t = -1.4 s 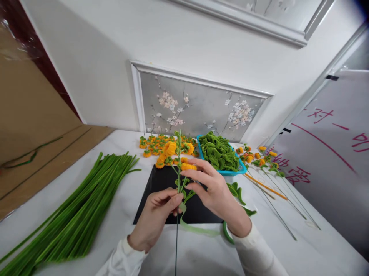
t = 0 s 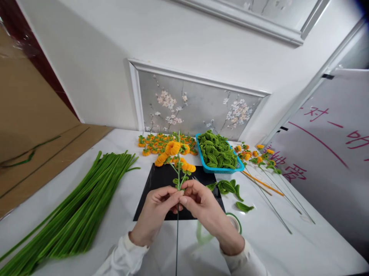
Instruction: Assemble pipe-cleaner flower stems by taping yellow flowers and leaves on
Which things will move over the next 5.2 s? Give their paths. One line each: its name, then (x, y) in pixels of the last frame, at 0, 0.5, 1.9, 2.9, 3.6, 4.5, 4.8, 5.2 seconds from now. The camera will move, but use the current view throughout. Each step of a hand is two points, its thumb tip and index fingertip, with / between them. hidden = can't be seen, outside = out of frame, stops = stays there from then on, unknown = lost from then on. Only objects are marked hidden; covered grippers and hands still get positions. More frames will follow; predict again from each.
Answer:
wire stem with yellow pipe-cleaner flowers: (179, 179) (185, 177) (187, 179) (187, 176) (183, 176) (186, 175) (188, 176) (189, 179)
green floral tape roll: (232, 225) (233, 223) (233, 223) (237, 224) (238, 225) (242, 222) (241, 224) (237, 224)
left hand: (182, 192)/(183, 202) (189, 196)/(190, 204) (190, 200)/(195, 198) (189, 200)/(193, 203) (186, 193)/(186, 203) (187, 192)/(188, 201) (188, 196)/(191, 198) (189, 197)/(192, 204)
right hand: (180, 196)/(181, 190) (182, 187)/(186, 197) (188, 189)/(189, 198) (185, 190)/(184, 195) (183, 188)/(180, 195) (183, 188)/(185, 192) (184, 188)/(188, 193) (189, 186)/(188, 193)

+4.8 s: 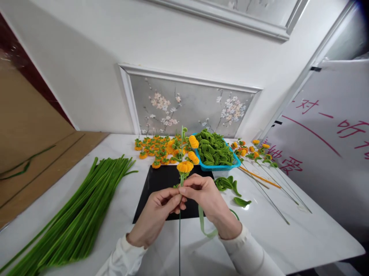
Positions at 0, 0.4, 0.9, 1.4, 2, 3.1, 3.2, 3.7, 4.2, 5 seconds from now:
wire stem with yellow pipe-cleaner flowers: (182, 176) (184, 179) (182, 180) (183, 179) (182, 178) (178, 173) (177, 173) (171, 171) (168, 177) (167, 179)
left hand: (184, 196)/(187, 198) (185, 196)/(188, 203) (186, 201)/(187, 207) (186, 200)/(186, 213) (183, 198)/(183, 214) (181, 196)/(183, 209) (180, 195)/(183, 208) (178, 183)/(174, 189) (173, 183)/(176, 191) (176, 186)/(171, 200)
right hand: (178, 188)/(182, 192) (185, 186)/(184, 193) (183, 186)/(186, 195) (184, 189)/(185, 196) (183, 194)/(181, 201) (176, 191)/(179, 192) (174, 190)/(174, 197) (180, 192)/(181, 205) (172, 194)/(174, 200) (178, 196)/(179, 202)

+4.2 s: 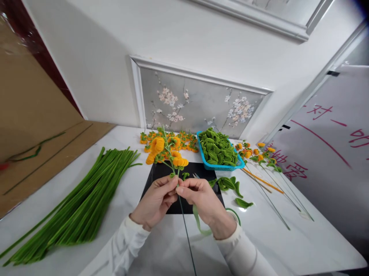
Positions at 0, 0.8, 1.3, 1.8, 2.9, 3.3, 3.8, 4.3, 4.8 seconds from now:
wire stem with yellow pipe-cleaner flowers: (174, 171) (173, 173) (172, 176) (175, 174) (177, 175) (173, 176) (186, 172) (184, 169) (183, 167)
left hand: (179, 178)/(181, 185) (181, 181)/(176, 194) (180, 185)/(178, 193) (179, 184)/(183, 189) (183, 185)/(180, 196) (178, 184)/(179, 192) (192, 193)/(187, 200) (187, 191)/(188, 200) (181, 182)/(179, 196)
right hand: (177, 188)/(179, 194) (182, 190)/(183, 196) (179, 194)/(182, 204) (182, 192)/(180, 203) (184, 194)/(178, 201) (181, 191)/(182, 200) (186, 184)/(184, 187) (185, 185)/(180, 189) (183, 184)/(177, 184)

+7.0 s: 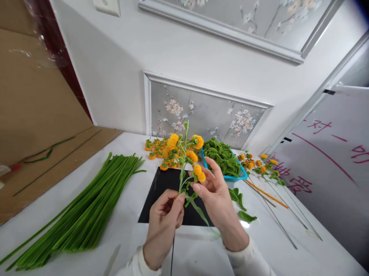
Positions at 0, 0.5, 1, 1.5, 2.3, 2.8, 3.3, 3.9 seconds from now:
wire stem with yellow pipe-cleaner flowers: (182, 175) (185, 175) (200, 176) (216, 176) (214, 180) (200, 175) stops
left hand: (184, 194)/(182, 205) (186, 196)/(183, 210) (198, 197)/(192, 212) (217, 203)/(212, 202) (212, 202)/(208, 209) (203, 191)/(198, 196) stops
right hand: (195, 185)/(206, 159) (185, 183)/(200, 160) (202, 190)/(194, 194) (215, 192)/(216, 203) (217, 188)/(222, 204) (217, 178)/(221, 171) (211, 177)/(210, 169) (215, 175)/(218, 163)

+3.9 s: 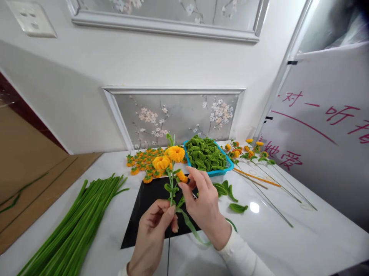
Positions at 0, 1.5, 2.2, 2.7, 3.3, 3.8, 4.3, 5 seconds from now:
wire stem with yellow pipe-cleaner flowers: (172, 184) (163, 191) (163, 192) (167, 192) (167, 187) (163, 188) (157, 185) (158, 185)
left hand: (174, 206)/(172, 212) (168, 215)/(167, 219) (167, 216)/(168, 220) (167, 218)/(167, 221) (163, 211)/(163, 222) (161, 211)/(159, 225) (156, 215)/(159, 222) (157, 212)/(158, 221)
right hand: (186, 183)/(186, 170) (182, 192)/(178, 192) (175, 194)/(170, 182) (185, 197)/(188, 176) (198, 162)/(195, 151) (181, 157)/(179, 156) (180, 158)/(174, 160) (183, 164)/(180, 142)

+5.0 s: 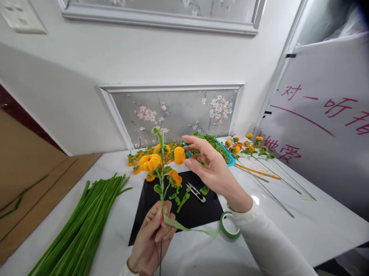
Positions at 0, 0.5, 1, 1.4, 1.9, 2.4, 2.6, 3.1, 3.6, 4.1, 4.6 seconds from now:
wire stem with yellow pipe-cleaner flowers: (162, 182) (172, 185) (170, 186) (159, 183) (160, 186) (159, 185) (162, 189) (159, 194) (159, 193) (167, 186) (167, 198)
left hand: (163, 209)/(165, 217) (170, 209)/(173, 218) (170, 208)/(172, 219) (162, 209)/(163, 216) (162, 208)/(166, 215) (161, 213)/(164, 220) (162, 218)/(165, 228) (157, 225)/(156, 236) (158, 221)/(159, 232) (165, 207)/(168, 213) (174, 216)/(175, 215)
right hand: (187, 161)/(183, 138) (187, 164)/(176, 167) (181, 167)/(173, 145) (181, 182)/(172, 177) (171, 187)/(167, 185) (182, 186)/(179, 168) (194, 159)/(186, 152) (159, 190)/(159, 186) (158, 187)/(153, 187) (197, 172)/(196, 173) (167, 184)/(161, 173)

